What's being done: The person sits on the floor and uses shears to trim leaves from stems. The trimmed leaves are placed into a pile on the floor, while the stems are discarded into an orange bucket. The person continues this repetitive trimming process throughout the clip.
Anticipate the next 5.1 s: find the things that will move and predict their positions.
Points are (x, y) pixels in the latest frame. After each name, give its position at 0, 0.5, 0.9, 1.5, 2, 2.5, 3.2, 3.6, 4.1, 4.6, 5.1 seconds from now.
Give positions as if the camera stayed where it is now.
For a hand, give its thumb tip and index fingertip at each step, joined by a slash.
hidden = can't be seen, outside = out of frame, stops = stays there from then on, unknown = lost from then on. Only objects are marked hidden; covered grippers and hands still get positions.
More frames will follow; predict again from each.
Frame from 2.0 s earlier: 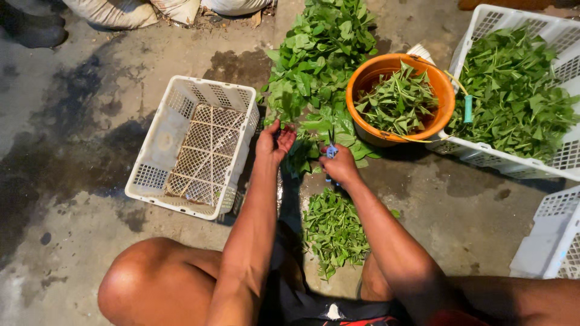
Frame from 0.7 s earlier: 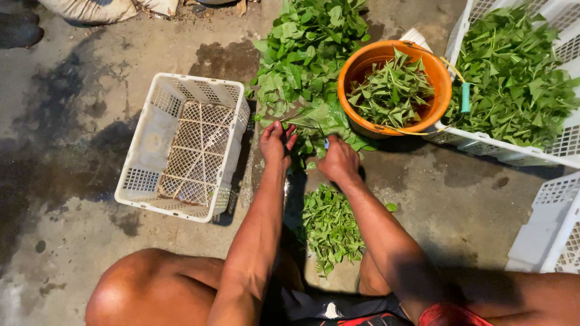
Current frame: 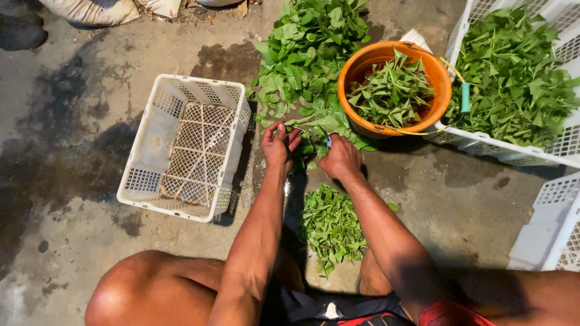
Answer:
blue-handled shears: (329, 141) (325, 143) (327, 143) (323, 146) (329, 144) (325, 151) (336, 142) (334, 144) (337, 142) (409, 101) (370, 114)
leafy green sprig: (314, 123) (314, 128) (310, 130) (311, 131) (309, 137) (306, 139) (310, 145) (311, 148) (315, 155) (379, 93) hidden
left hand: (282, 125)/(282, 123) (287, 127)/(287, 125) (286, 129)/(288, 132) (287, 130)/(288, 133) (292, 134)/(295, 138) (291, 139)/(292, 145) (298, 135)/(299, 137) (297, 130)/(309, 137) (314, 155)/(310, 139) (271, 142)/(269, 140) (286, 135)/(286, 129)
right hand: (326, 158)/(333, 141) (323, 157)/(330, 142) (327, 156)/(329, 138) (323, 161)/(326, 142) (330, 154)/(331, 141) (329, 158)/(322, 142) (322, 144)/(322, 145) (318, 149)/(322, 148) (322, 144)/(323, 145) (390, 93)/(392, 89) (352, 112)/(356, 106)

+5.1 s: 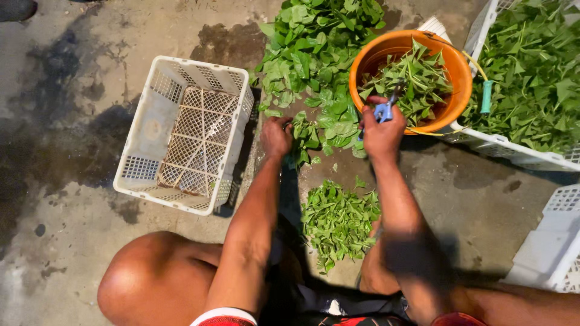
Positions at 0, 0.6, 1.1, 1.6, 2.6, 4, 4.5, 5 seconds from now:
blue-handled shears: (384, 110) (350, 127) (343, 139) (325, 144) (337, 139) (337, 142) (354, 135) (346, 144)
leafy green sprig: hidden hidden (291, 131) (313, 117) (324, 126) (320, 136) hidden hidden
left hand: (290, 126)/(291, 120) (288, 121)/(285, 119) (274, 122)/(278, 121) (287, 112)/(290, 118) (310, 122)/(313, 123) (308, 133)/(310, 138) (307, 170)/(307, 171) (291, 124)/(285, 127)
right hand: (365, 107)/(369, 101) (336, 129)/(339, 123) (331, 145)/(333, 139) (318, 156)/(320, 143) (331, 154)/(337, 143) (341, 154)/(338, 145) (354, 151)/(353, 141) (343, 159)/(345, 151)

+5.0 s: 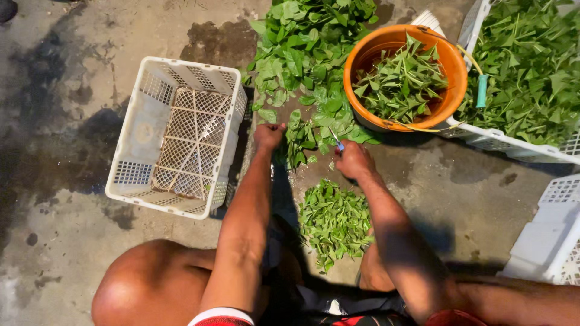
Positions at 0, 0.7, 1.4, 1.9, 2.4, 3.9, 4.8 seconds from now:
blue-handled shears: (340, 145) (329, 146) (331, 135) (336, 133) (339, 135) (341, 142) (335, 145)
leafy green sprig: hidden (301, 107) (321, 116) (321, 117) (321, 123) hidden hidden
left hand: (285, 126)/(279, 128) (281, 105)/(282, 110) (306, 113)/(307, 112) (310, 115)/(307, 112) (300, 114)/(302, 113) (290, 125)/(288, 121) (278, 117)/(278, 110)
right hand: (338, 160)/(339, 152) (325, 158)/(327, 146) (320, 152)/(329, 138) (331, 153)/(339, 135) (330, 150)/(335, 139) (332, 154)/(336, 148) (325, 155)/(330, 151)

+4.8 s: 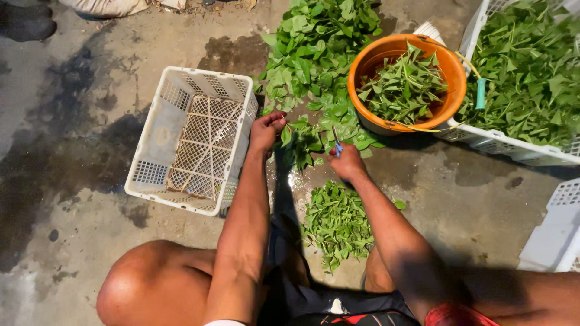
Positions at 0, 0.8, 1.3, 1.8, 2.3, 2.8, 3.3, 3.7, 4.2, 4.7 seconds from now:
blue-handled shears: (338, 149) (332, 140) (336, 138) (340, 140) (340, 139) (334, 142) (341, 140) (336, 142) (353, 138) (343, 144)
leafy green sprig: (292, 129) (321, 115) (324, 120) (322, 122) (323, 130) (318, 124) (322, 127) (322, 133) (323, 142) (316, 147)
left hand: (284, 121)/(284, 114) (307, 117)/(309, 118) (310, 119)/(314, 119) (308, 117)/(309, 115) (314, 123)/(316, 122) (301, 120)/(302, 128) (306, 125)/(305, 130) (310, 129)/(307, 135) (312, 133)/(311, 139) (313, 134)/(317, 130)
right hand: (329, 158)/(333, 154) (321, 153)/(324, 137) (327, 149)/(329, 136) (332, 152)/(337, 141) (333, 147)/(337, 142) (326, 155)/(328, 139) (334, 147)/(337, 141) (333, 152)/(336, 136) (342, 149)/(348, 143) (334, 155)/(338, 148)

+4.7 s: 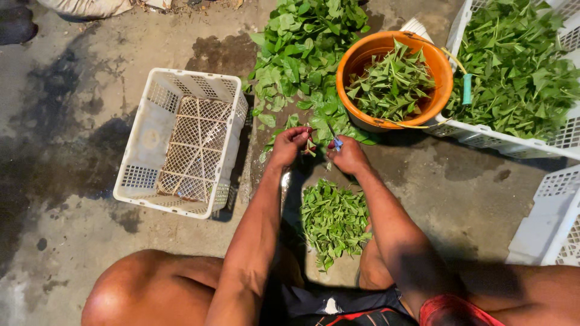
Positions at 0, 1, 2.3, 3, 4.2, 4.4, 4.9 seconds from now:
blue-handled shears: (337, 143) (338, 142) (333, 149) (326, 141) (339, 133) (336, 133) (333, 138)
leafy green sprig: (310, 147) (321, 140) hidden hidden hidden hidden hidden
leafy green sprig: hidden hidden hidden (308, 95) (322, 117) (319, 124) (321, 129)
left hand: (307, 134)/(310, 129) (317, 136)/(305, 121) (288, 118)/(285, 117) (282, 102)/(285, 105) (297, 116)/(298, 119) (299, 120)/(301, 122) (305, 121)/(307, 123)
right hand: (328, 155)/(332, 147) (333, 153)/(337, 147) (326, 158)/(330, 153) (316, 152)/(322, 139) (332, 146)/(336, 134) (331, 146)/(333, 129) (326, 153)/(333, 145)

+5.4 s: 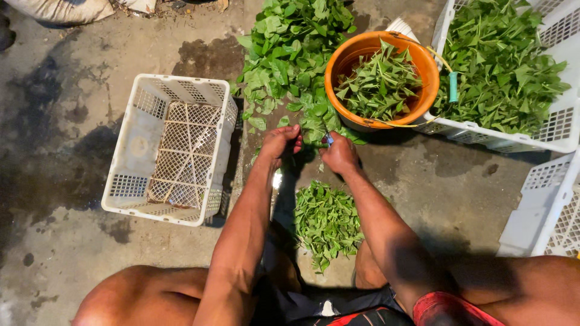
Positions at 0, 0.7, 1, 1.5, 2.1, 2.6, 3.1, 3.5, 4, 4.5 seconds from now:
blue-handled shears: (329, 139) (330, 140) (324, 142) (396, 97) (357, 117) (338, 124) (328, 136) (316, 140) (321, 140) (324, 138)
leafy green sprig: (312, 136) (306, 139) (299, 146) (368, 82) hidden hidden hidden hidden hidden hidden
broad-leafed green sprig: hidden hidden hidden hidden hidden (272, 140) (281, 108) (299, 113) (311, 122) (304, 125)
left hand: (297, 127)/(298, 131) (292, 132)/(291, 138) (286, 141)/(285, 145) (267, 137)/(264, 134) (289, 135)/(282, 134) (257, 126)/(253, 125) (254, 109)/(258, 109) (275, 112)/(280, 115) (288, 118)/(290, 120) (286, 120)/(287, 124)
right hand: (321, 149)/(327, 142) (321, 148)/(323, 144) (310, 148)/(313, 150) (376, 92)/(382, 85) (341, 115)/(346, 108) (324, 123)/(329, 119) (317, 143)/(320, 137) (308, 152)/(315, 143) (310, 151)/(316, 139) (318, 148)/(321, 142)

